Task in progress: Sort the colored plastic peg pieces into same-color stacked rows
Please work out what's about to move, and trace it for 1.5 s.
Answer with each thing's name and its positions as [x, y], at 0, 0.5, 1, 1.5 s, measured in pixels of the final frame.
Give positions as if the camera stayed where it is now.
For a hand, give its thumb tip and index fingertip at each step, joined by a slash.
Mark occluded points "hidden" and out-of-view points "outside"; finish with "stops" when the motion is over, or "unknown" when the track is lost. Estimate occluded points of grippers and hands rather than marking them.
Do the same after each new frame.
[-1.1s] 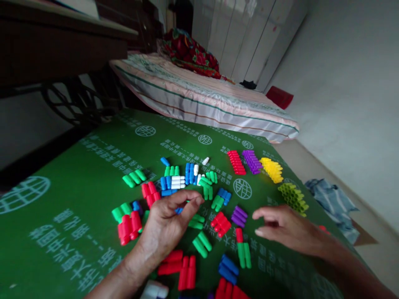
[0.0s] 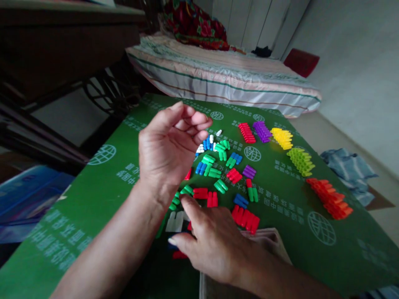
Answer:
small purple peg piece: hidden hidden [231, 220] [244, 216]
left hand: [182, 106]/[191, 115] [177, 101]/[193, 117] [200, 174]/[200, 180] [245, 235]/[241, 201]
right hand: [170, 238]/[174, 213] [210, 207]/[205, 203] [229, 227]/[227, 219] [240, 227]/[230, 207]

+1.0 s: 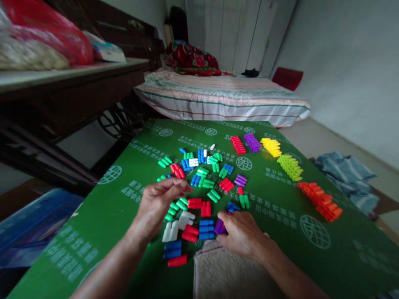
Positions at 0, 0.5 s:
small purple peg piece: [220, 227] [224, 217]
left hand: [188, 184]/[189, 190] [230, 238]/[228, 208]
right hand: [222, 235]/[220, 228] [224, 229]/[219, 214]

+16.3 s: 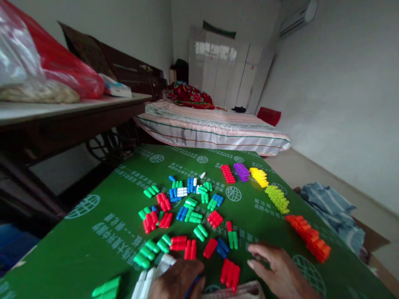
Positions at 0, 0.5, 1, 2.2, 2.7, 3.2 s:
wide red peg piece: [230, 274] [230, 274] [230, 274] [230, 274] [231, 275] [243, 265]
right hand: [251, 262]/[243, 257] outside outside [250, 277]/[243, 274] [234, 284]/[230, 271] [251, 274]/[237, 260]

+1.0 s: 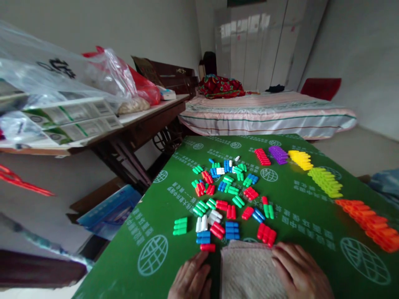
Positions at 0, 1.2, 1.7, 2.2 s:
wide red peg piece: [267, 234] [267, 234] [264, 231] [276, 227]
right hand: [279, 259]/[272, 254] [281, 234]/[274, 231] [266, 237]/[262, 227] [282, 233]/[269, 222]

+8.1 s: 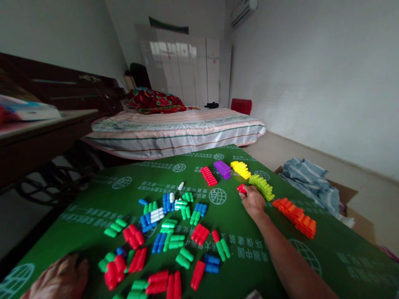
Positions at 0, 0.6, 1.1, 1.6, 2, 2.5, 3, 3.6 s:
narrow red peg piece: [198, 275] [198, 275] [198, 275] [198, 275] [198, 275] [213, 244] [251, 213] [251, 197]
right hand: [242, 193]/[242, 191] [242, 194]/[243, 190] [245, 193]/[246, 190] [237, 202]/[237, 197] [197, 293]/[197, 284] [217, 246]/[212, 247] [250, 217]/[250, 214] [251, 199]/[254, 188]

